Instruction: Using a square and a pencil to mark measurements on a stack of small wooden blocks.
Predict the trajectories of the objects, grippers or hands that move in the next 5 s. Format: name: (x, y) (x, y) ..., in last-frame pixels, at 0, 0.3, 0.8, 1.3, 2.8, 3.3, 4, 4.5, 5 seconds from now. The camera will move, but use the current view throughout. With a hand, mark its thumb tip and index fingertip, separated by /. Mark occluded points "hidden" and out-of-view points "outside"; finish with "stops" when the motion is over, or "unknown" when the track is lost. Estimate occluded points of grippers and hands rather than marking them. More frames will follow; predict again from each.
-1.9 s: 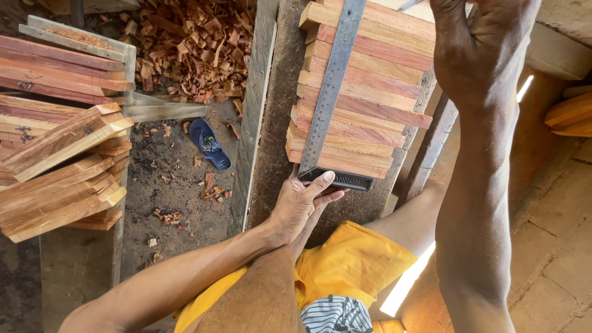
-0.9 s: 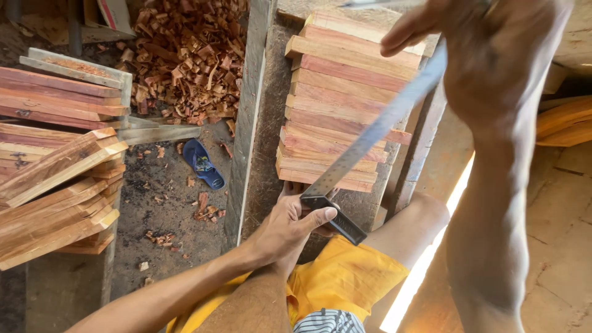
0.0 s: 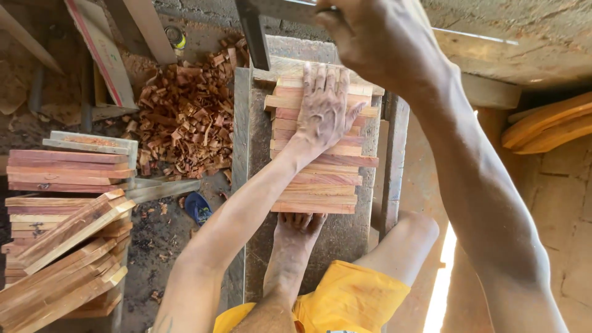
steel try square with black handle: (301, 11) (297, 26) (298, 28) (301, 30) (483, 60) (440, 124) (347, 219) (302, 148) (290, 147)
clear pen with black cap: hidden hidden hidden hidden (553, 41) (472, 106) (344, 175) (355, 190) (346, 204)
left hand: (365, 103)/(341, 68) (365, 103)/(341, 79) (363, 103)/(341, 81) (363, 103)/(340, 81) (360, 103)/(346, 74) (353, 106)/(343, 71) (338, 254)/(344, 252) (310, 227)/(318, 223) (298, 218)/(306, 216)
right hand: (325, 16)/(328, 16) (315, 28)/(317, 30) (315, 30)/(317, 31) (317, 31)/(320, 34) (520, 60)/(527, 51) (474, 126)/(473, 120) (364, 196)/(364, 196) (336, 208)/(335, 191) (309, 230)/(306, 210)

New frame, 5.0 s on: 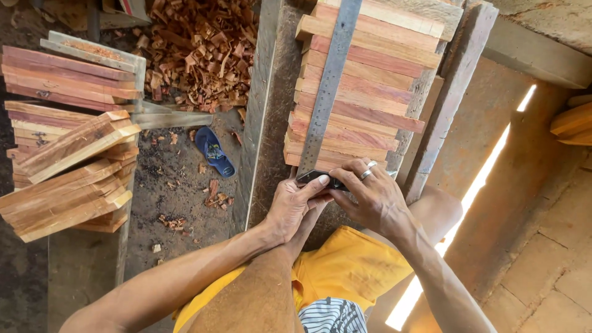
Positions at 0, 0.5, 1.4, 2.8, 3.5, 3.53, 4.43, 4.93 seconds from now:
clear pen with black cap: (381, 173) (380, 173) (381, 172) (406, 110) (315, 130) (315, 130) (310, 133) (311, 126)
right hand: (333, 194)/(334, 172) (331, 193)/(331, 171) (331, 194)/(330, 172) (395, 105)/(387, 104) (300, 143)/(303, 139) (301, 143)/(303, 138) (300, 142)/(299, 135) (299, 137)/(302, 130)

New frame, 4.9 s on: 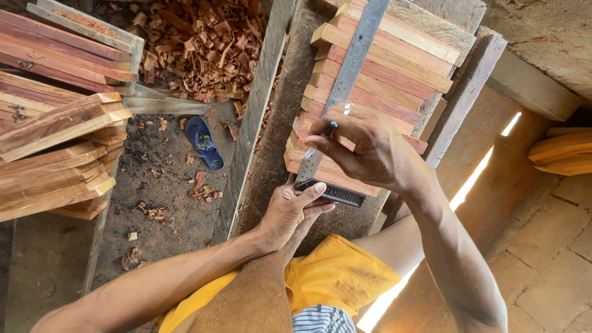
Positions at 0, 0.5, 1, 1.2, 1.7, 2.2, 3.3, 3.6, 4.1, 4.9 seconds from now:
steel try square with black handle: (339, 97) (333, 111) (337, 98) (337, 98) (337, 97) (334, 97) (327, 102) (448, 150) (470, 179) (378, 131)
clear pen with black cap: (324, 134) (349, 79) (382, 7) outside outside outside (400, 237) (407, 247) (414, 255) (352, 204)
left hand: (318, 185)/(326, 184) (319, 186)/(328, 187) (320, 186)/(330, 189) (320, 185)/(331, 190) (320, 185)/(331, 192) (319, 185)/(329, 192) (315, 198)/(319, 202) (368, 240)/(380, 211) (385, 257)/(412, 238) (395, 119)/(416, 78)
right hand: (311, 145)/(314, 138) (335, 85)/(340, 83) (372, 3)/(373, 7) outside outside outside/(373, 6) (370, 213)/(378, 201) (379, 242)/(393, 222) (399, 249)/(396, 243) (344, 193)/(337, 191)

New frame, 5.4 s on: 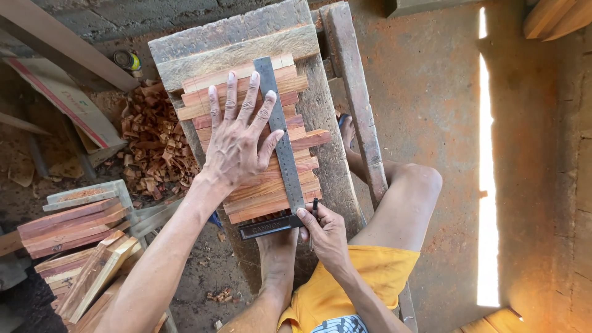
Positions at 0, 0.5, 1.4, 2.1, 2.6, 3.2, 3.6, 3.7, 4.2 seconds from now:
left hand: (280, 134)/(271, 95) (281, 130)/(272, 91) (282, 128)/(272, 90) (283, 130)/(274, 92) (282, 131)/(274, 91) (282, 132)/(274, 92) (288, 142)/(271, 91) (290, 155)/(270, 91) (294, 166)/(270, 93)

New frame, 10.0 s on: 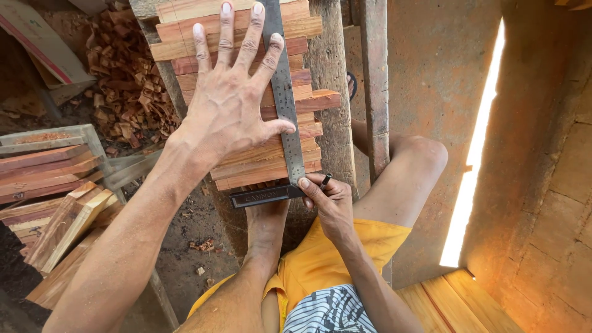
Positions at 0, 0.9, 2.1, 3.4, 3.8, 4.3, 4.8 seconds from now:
clear pen with black cap: (322, 187) (322, 186) (319, 59) (317, 94) (327, 179) (331, 203) (325, 207)
right hand: (304, 183)/(298, 180) (303, 183)/(298, 179) (315, 61)/(320, 39) (311, 89)/(307, 81) (321, 177)/(319, 165) (325, 204)/(323, 191) (306, 193)/(301, 190)

